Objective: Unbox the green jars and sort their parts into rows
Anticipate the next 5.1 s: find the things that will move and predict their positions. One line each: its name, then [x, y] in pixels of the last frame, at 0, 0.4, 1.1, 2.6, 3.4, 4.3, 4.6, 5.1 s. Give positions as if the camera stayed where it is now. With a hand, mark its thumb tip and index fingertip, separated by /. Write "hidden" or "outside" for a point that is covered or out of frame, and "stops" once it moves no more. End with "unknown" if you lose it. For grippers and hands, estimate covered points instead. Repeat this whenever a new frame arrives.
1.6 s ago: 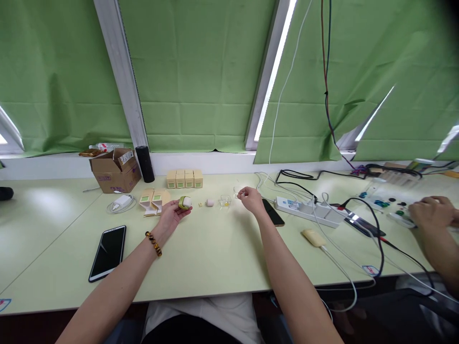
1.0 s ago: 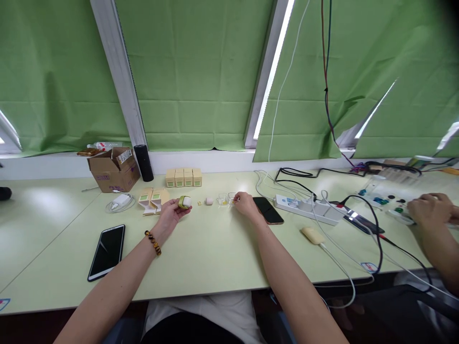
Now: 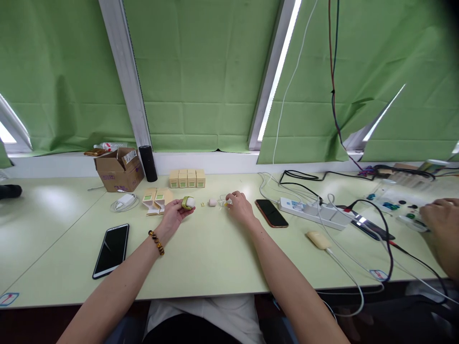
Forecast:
green jar base: [186, 204] [186, 203] [185, 202] [196, 203] [200, 203] stops
white rounded insert: [191, 203] [191, 203] [190, 201] hidden [199, 203] [199, 206] stops
left hand: [185, 203]/[185, 202] [186, 203]/[184, 202] [187, 202]/[185, 201] [200, 212]/[191, 195] [199, 210]/[196, 195] [198, 212]/[205, 200] [201, 213]/[203, 203] [198, 211]/[204, 204]
right hand: [229, 204]/[226, 200] [226, 199]/[224, 199] [195, 208]/[201, 198] [199, 212]/[206, 195] [201, 209]/[202, 198] [202, 204]/[198, 202] stops

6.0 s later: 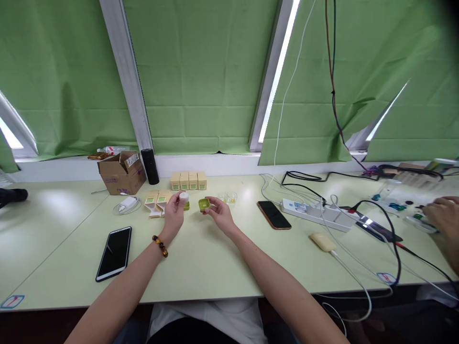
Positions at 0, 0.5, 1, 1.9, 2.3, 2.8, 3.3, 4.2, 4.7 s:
green jar base: [204, 204] [200, 217] [197, 225] stops
white rounded insert: [184, 196] [183, 198] [181, 196] [198, 195] [205, 196] stops
left hand: [184, 197]/[185, 193] [181, 196]/[183, 194] [179, 198]/[178, 189] [199, 199]/[200, 191] [204, 202]/[206, 198] [206, 202]/[207, 198] unknown
right hand: [204, 209]/[205, 199] [204, 223]/[199, 211] [204, 234]/[198, 212] [216, 201]/[212, 197] [216, 202]/[212, 198] [216, 203]/[213, 198] [216, 203]/[211, 192] [215, 209]/[212, 208] [212, 217]/[211, 218]

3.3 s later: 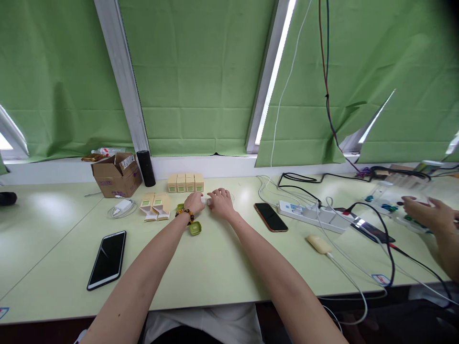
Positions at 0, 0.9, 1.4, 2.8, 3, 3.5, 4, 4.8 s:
green jar base: [194, 228] [194, 228] [194, 228] [194, 228] [194, 228] [193, 212] [200, 210] [196, 211]
right hand: [213, 206]/[208, 195] [212, 212]/[209, 211] [209, 219]/[208, 220] [211, 221]/[206, 217] [207, 231]/[200, 215] [191, 218]/[191, 206] [206, 205]/[197, 204] [199, 211]/[198, 205]

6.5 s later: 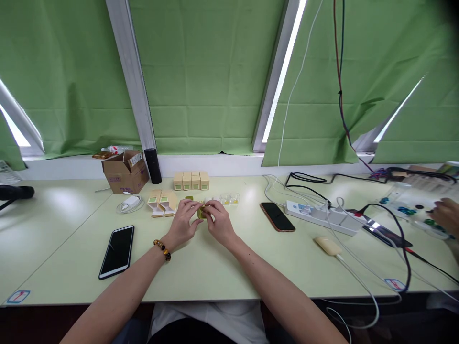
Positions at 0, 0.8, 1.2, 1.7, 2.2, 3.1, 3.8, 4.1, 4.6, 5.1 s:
green jar base: [202, 212] [186, 199] [183, 196] [181, 195] [181, 194] [179, 199] hidden hidden hidden hidden
left hand: [202, 218]/[205, 204] [187, 203]/[183, 193] [180, 194]/[181, 197] [176, 193]/[181, 198] [180, 195]/[180, 198] [178, 199]/[177, 203] [186, 203]/[186, 195] [188, 202]/[191, 193] [181, 204]/[186, 193] [181, 201]/[187, 191]
right hand: [207, 211]/[200, 211] [207, 200]/[203, 202] [201, 200]/[198, 202] [206, 199]/[202, 200] [205, 227]/[201, 227] [204, 227]/[201, 227] [205, 227]/[201, 227] [204, 227]/[200, 227] [204, 228]/[201, 227] [204, 225]/[202, 218]

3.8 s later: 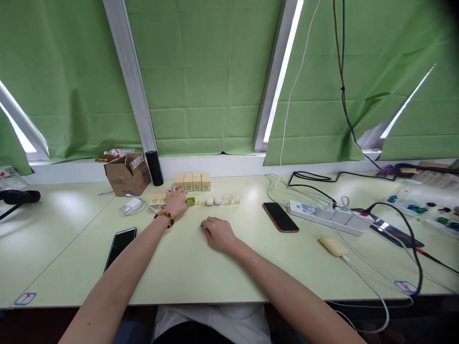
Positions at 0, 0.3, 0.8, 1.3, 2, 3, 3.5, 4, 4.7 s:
small yellow carton: [206, 182] [206, 182] [206, 182] [206, 182] [206, 182] [206, 182] [206, 182] [206, 182] [203, 217]
left hand: [187, 204]/[187, 196] [189, 204]/[193, 195] [183, 205]/[188, 195] [183, 202]/[188, 192] [192, 226]/[193, 230] [195, 225]/[196, 227] [195, 225]/[196, 227] [197, 225]/[198, 228] [198, 224]/[200, 206]
right hand: [206, 229]/[203, 228] [206, 229]/[202, 228] [206, 229]/[202, 228] [206, 226]/[203, 220] [206, 218]/[205, 211] [215, 191]/[212, 185] [211, 189]/[209, 180] [209, 185]/[210, 179] [205, 229]/[208, 207]

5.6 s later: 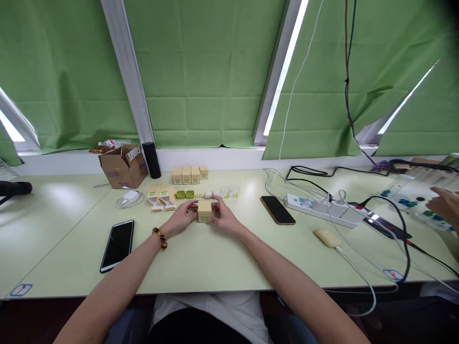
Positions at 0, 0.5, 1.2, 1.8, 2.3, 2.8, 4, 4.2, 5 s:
small yellow carton: [205, 211] [207, 210] [207, 211] [204, 212] [205, 210] [207, 211] [206, 202] stops
left hand: [200, 214]/[201, 202] [191, 211]/[195, 203] [189, 214]/[194, 206] [199, 221]/[200, 206] [199, 217]/[205, 204] [197, 216]/[208, 206] [201, 211]/[202, 199] [201, 211]/[203, 194] [199, 210]/[199, 190]
right hand: [209, 219]/[209, 199] [217, 218]/[213, 202] [220, 210]/[214, 205] [205, 218]/[207, 205] [207, 213]/[207, 202] [208, 219]/[206, 197] [224, 194]/[225, 190] [225, 195]/[224, 189] [214, 207]/[205, 200]

